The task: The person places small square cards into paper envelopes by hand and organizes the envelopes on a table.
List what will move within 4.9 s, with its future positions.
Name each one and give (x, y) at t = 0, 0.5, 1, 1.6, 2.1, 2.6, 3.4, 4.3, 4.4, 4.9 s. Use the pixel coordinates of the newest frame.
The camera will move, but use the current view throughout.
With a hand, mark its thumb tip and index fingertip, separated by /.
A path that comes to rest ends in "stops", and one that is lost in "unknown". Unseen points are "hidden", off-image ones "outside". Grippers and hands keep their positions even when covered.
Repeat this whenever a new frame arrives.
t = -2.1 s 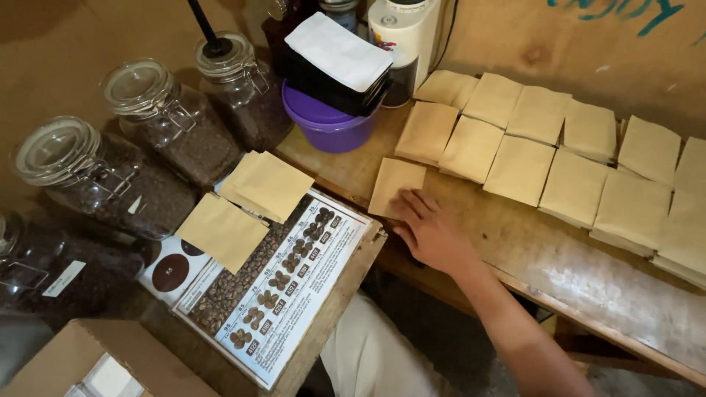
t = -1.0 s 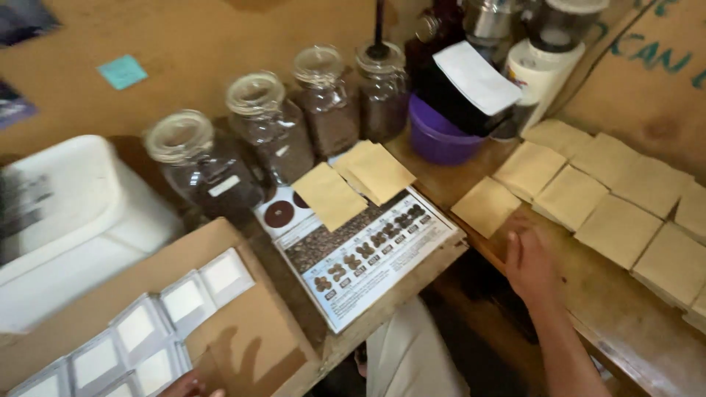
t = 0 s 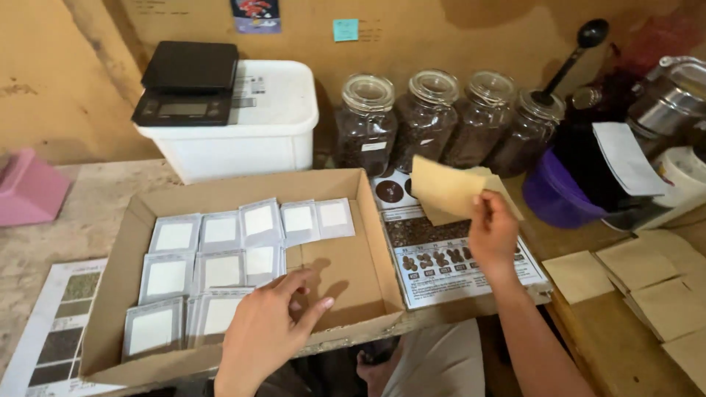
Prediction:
tan paper envelope: (448, 187) (321, 259) (307, 262) (266, 277) (260, 288) (234, 289) (207, 341) (186, 391) (178, 395) outside
left hand: (328, 301)/(317, 274) (289, 285)/(262, 316) (290, 276)/(270, 275) (284, 298)/(286, 308) (288, 299)/(285, 319) (265, 297)/(265, 319) (141, 360)/(155, 283) outside/(127, 353) outside/(116, 361) outside
right hand: (478, 199)/(473, 200) (356, 258)/(349, 244) (338, 267)/(337, 253) (302, 312)/(293, 291) (305, 300)/(305, 291) (284, 298)/(277, 291) (254, 379)/(249, 377) outside outside (237, 318)/(238, 300)

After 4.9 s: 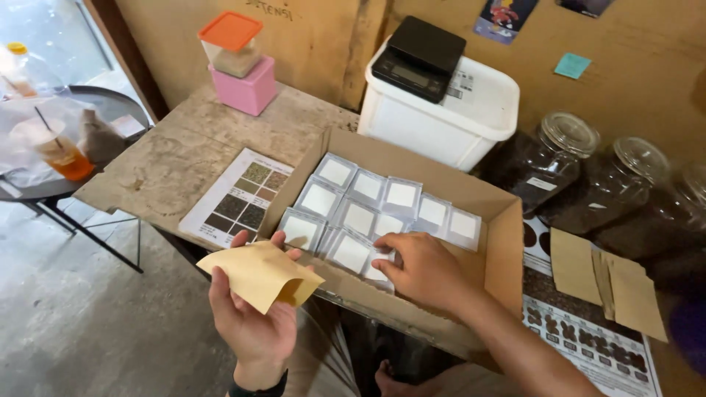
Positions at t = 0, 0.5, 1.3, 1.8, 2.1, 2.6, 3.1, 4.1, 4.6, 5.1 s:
tan paper envelope: (261, 275) (258, 276) (269, 270) (321, 204) (325, 201) (329, 203) (330, 203) (331, 199) (350, 198) (389, 197)
small white square card with grey border: (381, 267) (375, 270) (383, 233) (413, 228) (422, 228) (417, 234) (416, 234) (403, 271) (452, 296) (452, 296)
left hand: (218, 270)/(248, 235) (210, 271)/(244, 233) (221, 267)/(253, 225) (282, 198)/(292, 169) (293, 195)/(293, 168) (301, 198)/(296, 164) (302, 200)/(296, 164) (299, 188)/(303, 165) (315, 179)/(319, 165) (405, 216)/(381, 198)
right hand: (375, 262)/(376, 248) (365, 251)/(369, 252) (393, 206)/(394, 209) (411, 211)/(412, 196) (418, 208)/(418, 193) (410, 215)/(410, 200) (409, 215)/(409, 202) (396, 221)/(395, 211) (388, 228)/(394, 193) (413, 210)/(408, 210)

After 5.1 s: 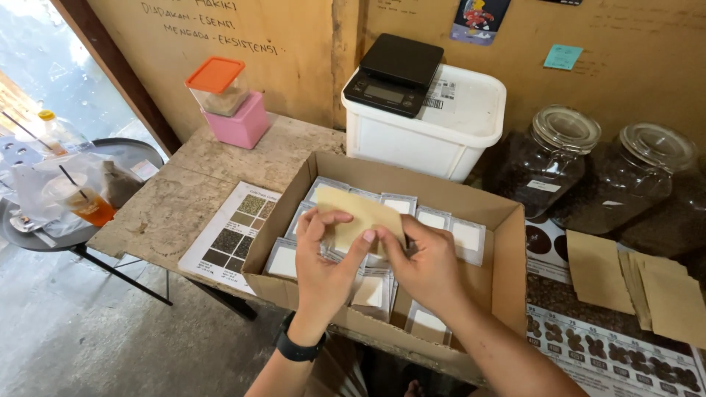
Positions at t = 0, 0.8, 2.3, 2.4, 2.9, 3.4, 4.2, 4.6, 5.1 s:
left hand: (376, 239)/(352, 223) (397, 253)/(371, 227) (370, 240)/(360, 243) (367, 237)/(360, 242) (358, 235)/(359, 242) (368, 237)/(363, 240) (371, 241)/(364, 242) (369, 240)/(361, 243) (360, 235)/(358, 242)
right hand: (383, 233)/(379, 233) (387, 249)/(377, 238) (366, 257)/(355, 218) (366, 257)/(355, 219) (365, 259)/(355, 232) (369, 256)/(361, 240) (363, 261)/(362, 249) stops

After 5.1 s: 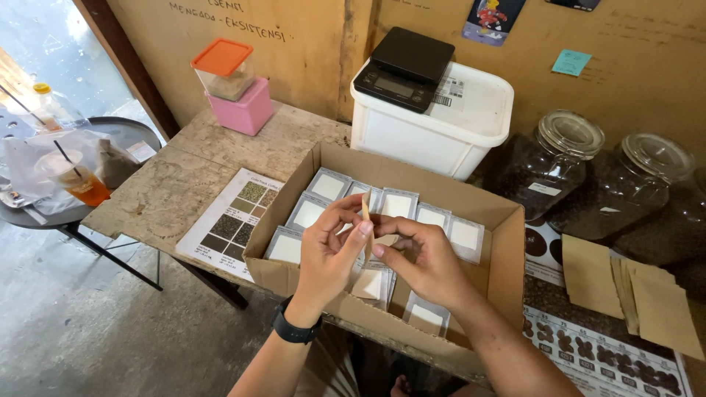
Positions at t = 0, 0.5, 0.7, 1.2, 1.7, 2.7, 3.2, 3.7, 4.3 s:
tan paper envelope: (367, 219) (367, 220) (367, 220) (371, 219) (370, 217) (360, 206) (349, 206) (333, 214) (333, 216)
left hand: (368, 224)/(364, 232) (364, 222)/(365, 230) (365, 222)/(367, 231) (370, 222)/(372, 230) (372, 222)/(374, 227) (365, 224)/(366, 232) (334, 206)/(338, 185) (329, 204)/(300, 182) (328, 206)/(297, 184)
right hand: (372, 253)/(365, 240) (373, 251)/(369, 239) (374, 250)/(368, 238) (378, 235)/(371, 239) (375, 235)/(368, 244) (382, 236)/(379, 221) (386, 227)/(376, 240) (381, 226)/(374, 235) (385, 227)/(369, 228)

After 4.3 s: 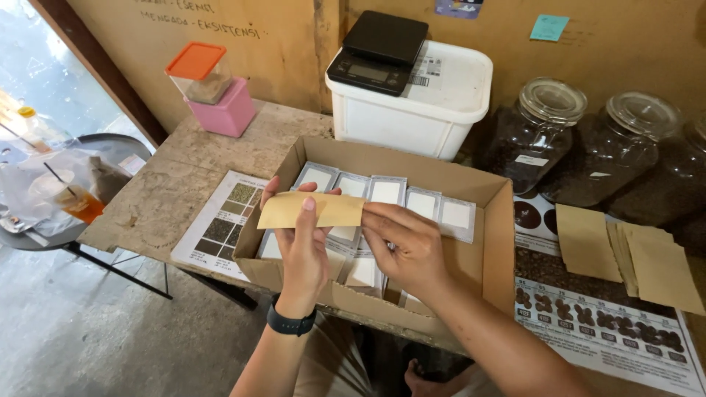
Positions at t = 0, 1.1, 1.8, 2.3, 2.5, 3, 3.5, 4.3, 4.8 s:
tan paper envelope: (313, 211) (320, 219) (312, 214) (316, 217) (317, 216) (322, 217) (324, 217) (324, 216) (335, 221)
small white square card with grey border: (410, 301) hidden (414, 294) (417, 241) (424, 237) (396, 247) (389, 253) (385, 259) (393, 254)
left hand: (308, 201)/(277, 182) (312, 203)/(297, 175) (299, 195)/(288, 178) (306, 197)/(293, 180) (300, 196)/(296, 181) (296, 193)/(306, 181) (299, 192)/(313, 180) (303, 192)/(312, 179) (324, 200)/(323, 181)
right hand: (364, 216)/(348, 219) (348, 259)/(353, 254) (424, 307)/(432, 293) (421, 248)/(419, 233) (417, 249)/(431, 237) (403, 255)/(411, 253) (406, 260)/(405, 256) (404, 261)/(401, 261) (401, 256)/(406, 252)

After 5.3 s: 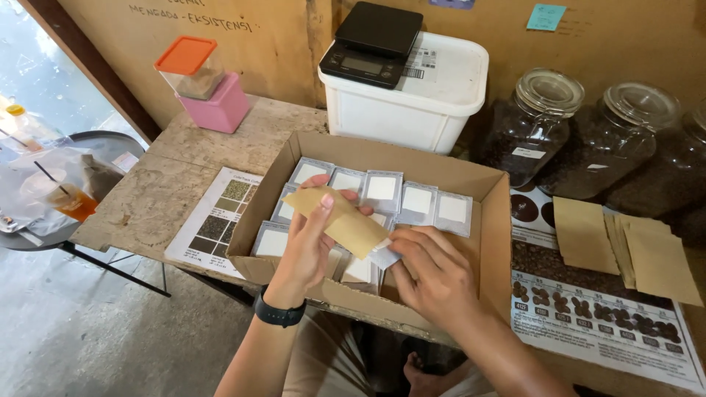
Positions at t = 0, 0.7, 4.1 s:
tan paper envelope: (336, 221) (336, 220) outside
right hand: (392, 251)/(391, 247) (370, 264)/(375, 237) outside

